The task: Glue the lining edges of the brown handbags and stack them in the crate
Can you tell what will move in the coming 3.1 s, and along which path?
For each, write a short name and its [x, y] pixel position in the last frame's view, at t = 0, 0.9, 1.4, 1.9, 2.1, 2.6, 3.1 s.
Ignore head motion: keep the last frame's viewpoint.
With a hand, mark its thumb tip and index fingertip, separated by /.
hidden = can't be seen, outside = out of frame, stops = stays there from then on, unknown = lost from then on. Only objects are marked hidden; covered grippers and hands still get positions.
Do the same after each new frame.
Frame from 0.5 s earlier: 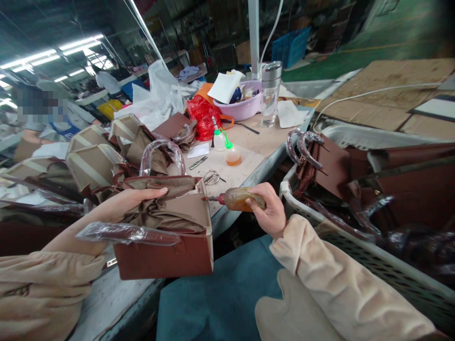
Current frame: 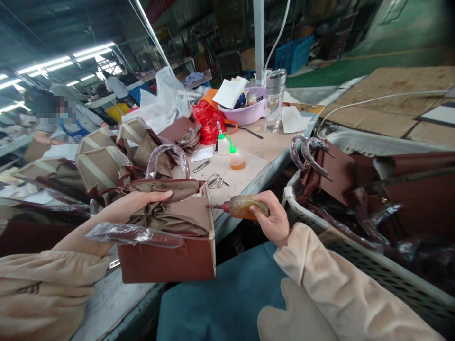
amber glue bottle with red nozzle: [243, 207] [243, 198] [243, 193] [242, 195] [243, 200] [241, 187] [240, 187]
right hand: [251, 206]/[250, 202] [252, 198]/[252, 194] [253, 192]/[253, 187] [254, 196]/[254, 190] [250, 200]/[250, 195] [250, 188]/[251, 182] [250, 188]/[250, 182]

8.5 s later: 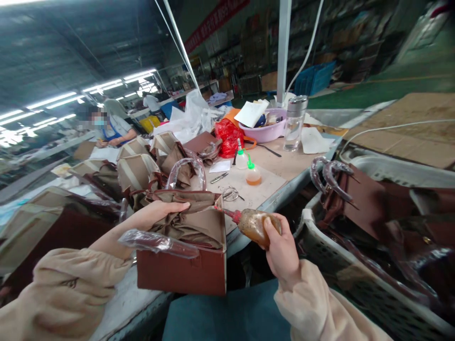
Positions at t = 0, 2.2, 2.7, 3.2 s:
brown handbag with plastic-wrapped handles: [182, 244] hidden [198, 271] [192, 291]
amber glue bottle with red nozzle: [255, 225] [245, 196] [233, 216] [233, 216]
right hand: [267, 218]/[270, 217] [241, 203]/[249, 200] outside/[231, 272] [227, 308]/[234, 328]

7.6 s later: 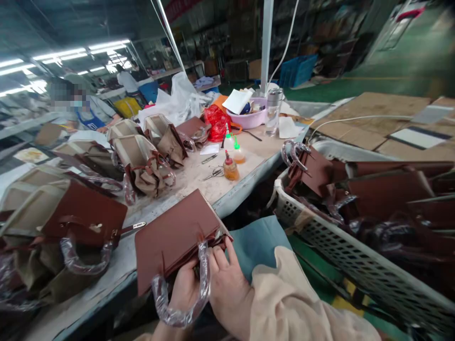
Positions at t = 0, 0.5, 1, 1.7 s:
right hand: [203, 269]/[199, 249] [202, 285]/[195, 274] [219, 272]/[206, 274] [226, 177]/[235, 160]

